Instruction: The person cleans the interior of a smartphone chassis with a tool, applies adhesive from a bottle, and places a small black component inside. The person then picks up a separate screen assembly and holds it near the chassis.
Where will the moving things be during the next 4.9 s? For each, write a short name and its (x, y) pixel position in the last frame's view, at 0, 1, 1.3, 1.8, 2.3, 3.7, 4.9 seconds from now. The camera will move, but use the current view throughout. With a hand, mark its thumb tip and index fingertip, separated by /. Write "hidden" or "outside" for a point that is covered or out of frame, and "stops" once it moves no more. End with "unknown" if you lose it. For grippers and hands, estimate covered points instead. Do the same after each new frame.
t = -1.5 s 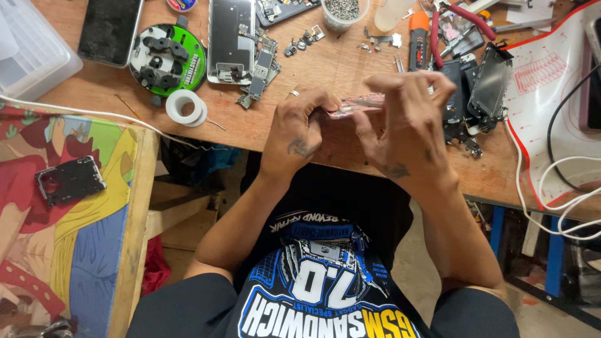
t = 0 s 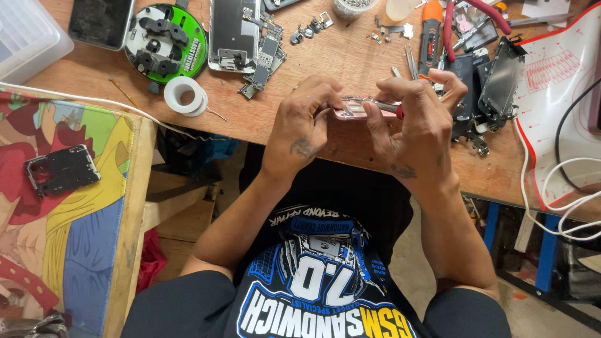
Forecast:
pink smartphone chassis: (366, 107) (366, 108) (364, 108) (366, 106) (368, 109) (370, 112) (375, 116)
red-capped metal screwdriver: (387, 107) (385, 110) (381, 114) (378, 113) (375, 113) (375, 115) (409, 114)
left hand: (326, 110)/(338, 101) (325, 112)/(337, 104) (324, 112)/(337, 103) (324, 111)/(334, 103) (321, 110)/(335, 102) (322, 114)/(338, 104) (338, 117)/(341, 92)
right hand: (367, 101)/(386, 89) (364, 103)/(383, 95) (362, 103)/(378, 100) (354, 110)/(372, 115) (347, 119)/(371, 103) (372, 117)/(379, 92) (395, 108)/(421, 87)

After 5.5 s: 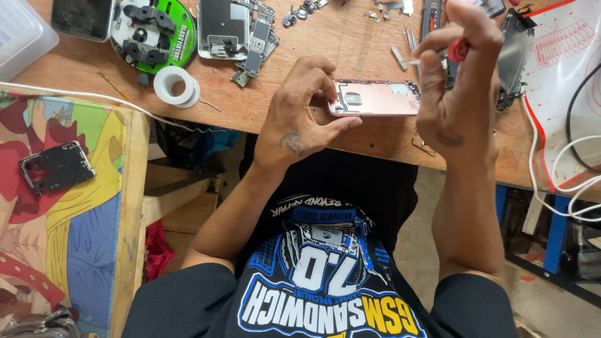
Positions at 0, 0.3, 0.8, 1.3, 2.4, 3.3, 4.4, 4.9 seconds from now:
pink smartphone chassis: (376, 99) (372, 99) (361, 98) (365, 99) (360, 104) (358, 109) (375, 102) (375, 102)
red-capped metal screwdriver: (438, 55) (388, 66) (359, 83) (362, 76) (361, 81) (360, 83) (403, 46) (404, 37)
left hand: (367, 118)/(335, 97) (358, 124)/(334, 102) (355, 124)/(330, 102) (357, 125)/(330, 103) (359, 130)/(341, 81) (345, 89)/(347, 82) (344, 78)/(342, 77) (340, 81)/(344, 84)
right hand: (427, 47)/(449, 18) (380, 68)/(379, 57) (365, 90)/(367, 76) (366, 87)/(370, 73) (368, 93)/(369, 78) (363, 92)/(365, 79) (376, 50)/(379, 33) unknown

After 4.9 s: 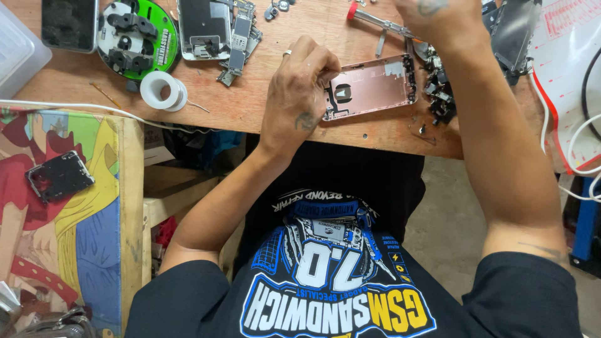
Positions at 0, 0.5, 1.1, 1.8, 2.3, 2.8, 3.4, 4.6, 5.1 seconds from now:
left hand: (331, 69)/(334, 72) (326, 72)/(332, 70) (339, 69)/(338, 69) (341, 70)/(336, 68) (339, 68)/(336, 68) (338, 67)/(335, 67) (341, 72)/(342, 54) (330, 72)/(331, 57) (332, 69)/(329, 57)

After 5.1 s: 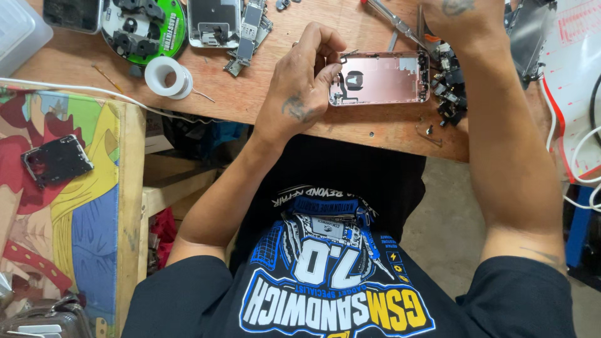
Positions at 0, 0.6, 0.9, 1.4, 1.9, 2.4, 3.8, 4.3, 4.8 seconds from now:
pink smartphone chassis: (379, 79) (376, 78) (375, 78) (385, 63) (386, 62) (387, 60) (391, 61) (401, 56) (377, 55)
left hand: (341, 63)/(339, 50) (338, 62)/(335, 49) (341, 67)/(345, 49) (346, 68)/(360, 39) (356, 70)/(361, 59) (364, 93)/(374, 84) (364, 75)/(359, 73) (367, 71)/(364, 75) (357, 66)/(355, 69)

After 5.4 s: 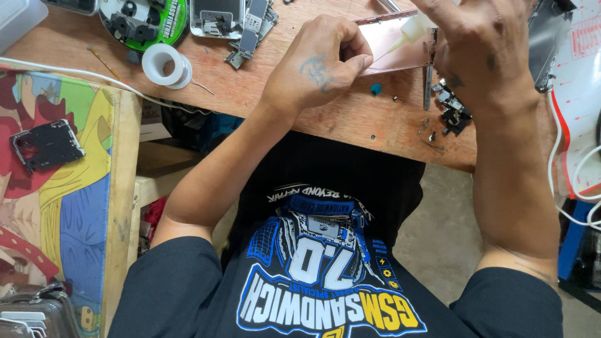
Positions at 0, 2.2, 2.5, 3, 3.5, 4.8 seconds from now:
pink smartphone chassis: (389, 45) (385, 36) (379, 37) (358, 34) (374, 39) (369, 41)
red-capped metal screwdriver: (389, 6) (389, 6) (389, 6) (389, 6) (389, 6) (383, 27)
left hand: (366, 58)/(364, 61) (363, 39)/(361, 42) (329, 19)/(326, 15) (317, 24)/(320, 7) (325, 36)/(327, 31) (328, 50)/(333, 30)
right hand: (465, 24)/outside (418, 50)/(426, 34) (395, 66)/(397, 59) (411, 42)/(415, 36) (436, 42)/(427, 23) (356, 46)/outside

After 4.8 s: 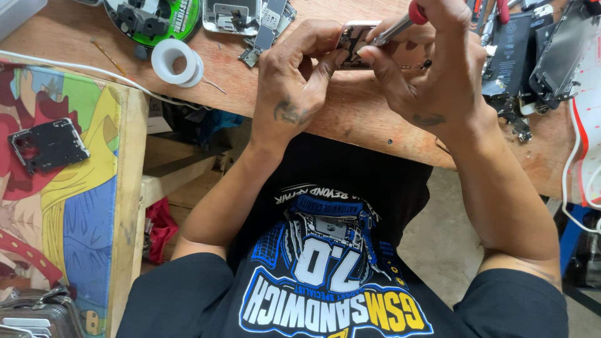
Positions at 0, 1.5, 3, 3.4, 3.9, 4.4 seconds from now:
pink smartphone chassis: (385, 47) (384, 47) (384, 60) (389, 58) (384, 59) (383, 60)
red-capped metal screwdriver: (395, 29) (388, 15) (373, 24) (379, 23) (374, 22) (369, 26)
left hand: (340, 53)/(347, 33) (346, 54)/(350, 20) (340, 57)/(351, 43) stops
right hand: (371, 51)/outside (366, 38)/outside (351, 48)/(386, 36) (360, 44)/(384, 24) (361, 37)/(380, 19) (362, 36)/(385, 18)

